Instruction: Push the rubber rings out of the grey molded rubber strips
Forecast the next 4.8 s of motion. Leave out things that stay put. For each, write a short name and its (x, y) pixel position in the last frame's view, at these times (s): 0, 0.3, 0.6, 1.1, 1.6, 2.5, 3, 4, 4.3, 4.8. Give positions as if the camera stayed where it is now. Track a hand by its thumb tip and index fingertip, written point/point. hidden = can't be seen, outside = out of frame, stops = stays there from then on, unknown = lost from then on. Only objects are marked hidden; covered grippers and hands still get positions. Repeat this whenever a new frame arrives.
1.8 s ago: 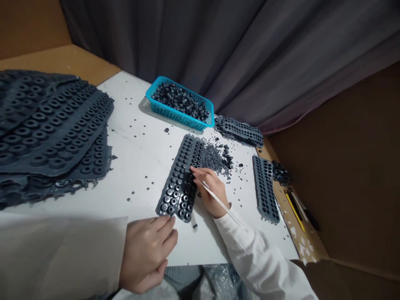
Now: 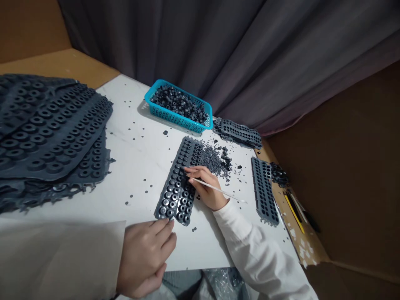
thin white stick tool: (217, 190) (215, 192) (214, 194) (213, 186) (216, 179) (216, 172) (214, 172) (212, 168) (215, 159) (213, 161)
right hand: (192, 179)/(189, 179) (190, 179)/(186, 180) (196, 171)/(191, 171) (190, 175)/(187, 177) (195, 165)/(192, 165) (201, 156)/(197, 158) (192, 164)/(189, 165) (193, 155)/(190, 157) (197, 150)/(194, 151) (195, 148)/(192, 150)

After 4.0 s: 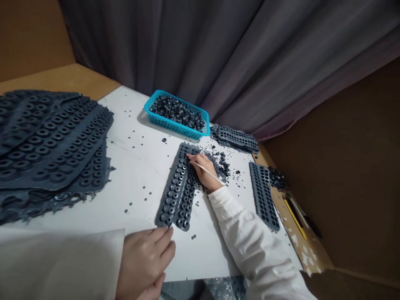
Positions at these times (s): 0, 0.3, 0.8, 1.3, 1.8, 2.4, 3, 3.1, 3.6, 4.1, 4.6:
thin white stick tool: (211, 174) (213, 165) (211, 167) (211, 156) (213, 156) (210, 154) (239, 166) (238, 168) (221, 213) (203, 254) (203, 267)
left hand: (164, 271)/(175, 245) (164, 269)/(174, 244) (164, 267)/(174, 246) (164, 269)/(174, 245) (166, 266)/(175, 245) (166, 265)/(175, 246) (166, 261)/(175, 245) (164, 261)/(175, 245) (167, 264)/(175, 246) (166, 268)/(174, 251) (161, 283)/(174, 249)
right hand: (191, 161)/(188, 163) (195, 156)/(193, 158) (193, 154)/(190, 156) (192, 153)/(192, 154) (197, 145)/(195, 147) (194, 146)/(193, 148) (219, 158)/(217, 160) (218, 161)/(217, 164) (189, 206)/(188, 208) (173, 236)/(168, 231) (169, 231)/(168, 233)

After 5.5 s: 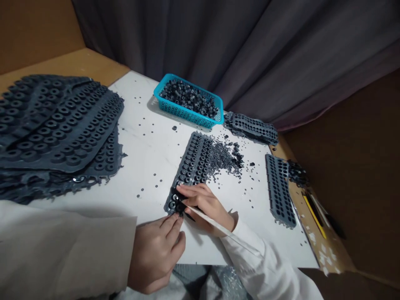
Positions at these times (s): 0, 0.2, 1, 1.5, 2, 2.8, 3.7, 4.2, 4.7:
thin white stick tool: (221, 228) (220, 229) (220, 219) (221, 208) (220, 212) (221, 210) (222, 209) (220, 223) (235, 188)
left hand: (172, 263)/(182, 235) (171, 262)/(182, 234) (171, 264)/(182, 234) (171, 267)/(182, 236) (173, 264)/(182, 235) (174, 263)/(182, 235) (181, 255)/(185, 234) (178, 254)/(186, 233) (174, 254)/(188, 234)
right hand: (186, 208)/(184, 206) (183, 211)/(183, 209) (185, 202)/(184, 201) (193, 182)/(189, 182) (188, 192)/(185, 192) (187, 194)/(183, 194) (191, 195)/(187, 193) (187, 195)/(183, 194) (216, 167)/(213, 165)

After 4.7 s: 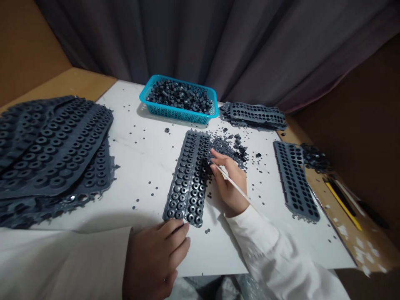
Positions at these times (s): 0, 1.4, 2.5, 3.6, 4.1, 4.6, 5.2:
thin white stick tool: (236, 187) (234, 197) (216, 227) (221, 202) (221, 222) (227, 189) (221, 192)
left hand: (177, 266)/(191, 243) (166, 265)/(190, 241) (167, 266)/(190, 241) (166, 267)/(189, 241) (165, 267)/(190, 242) (168, 266)/(191, 241) (169, 267)/(190, 241)
right hand: (212, 167)/(209, 165) (198, 181)/(195, 179) (187, 192)/(182, 193) (186, 192)/(184, 190) (188, 190)/(182, 191) (194, 180)/(190, 178) (189, 183)/(186, 182)

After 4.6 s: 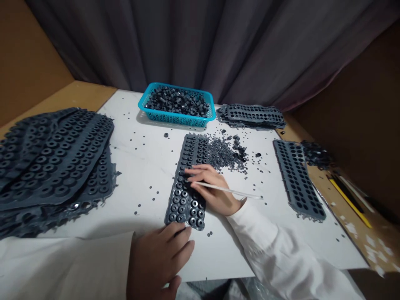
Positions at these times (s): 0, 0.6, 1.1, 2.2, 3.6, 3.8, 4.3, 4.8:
thin white stick tool: (226, 190) (221, 193) (212, 213) (217, 188) (217, 168) (217, 169) (219, 173) (218, 160)
left hand: (172, 271)/(194, 245) (173, 272)/(193, 245) (173, 272)/(195, 246) (179, 273)/(193, 244) (193, 265)/(192, 244) (194, 259)/(192, 243) (191, 266)/(195, 243) (193, 265)/(194, 243)
right hand: (194, 182)/(190, 181) (189, 186)/(186, 185) (192, 180)/(185, 178) (188, 181)/(186, 180) (192, 163)/(188, 164) (190, 167)/(186, 167) (191, 161)/(186, 163) (192, 159)/(190, 160)

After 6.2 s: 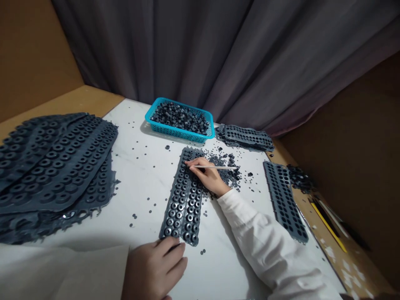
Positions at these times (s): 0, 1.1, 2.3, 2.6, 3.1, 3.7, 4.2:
thin white stick tool: (215, 167) (239, 162) (217, 180) (216, 181) (216, 180) (215, 179) (215, 183)
left hand: outside/(190, 262) (177, 179)/(180, 176) (181, 170)/(182, 171) stops
right hand: (190, 167)/(189, 168) (214, 156)/(212, 157) (192, 174)/(190, 174) stops

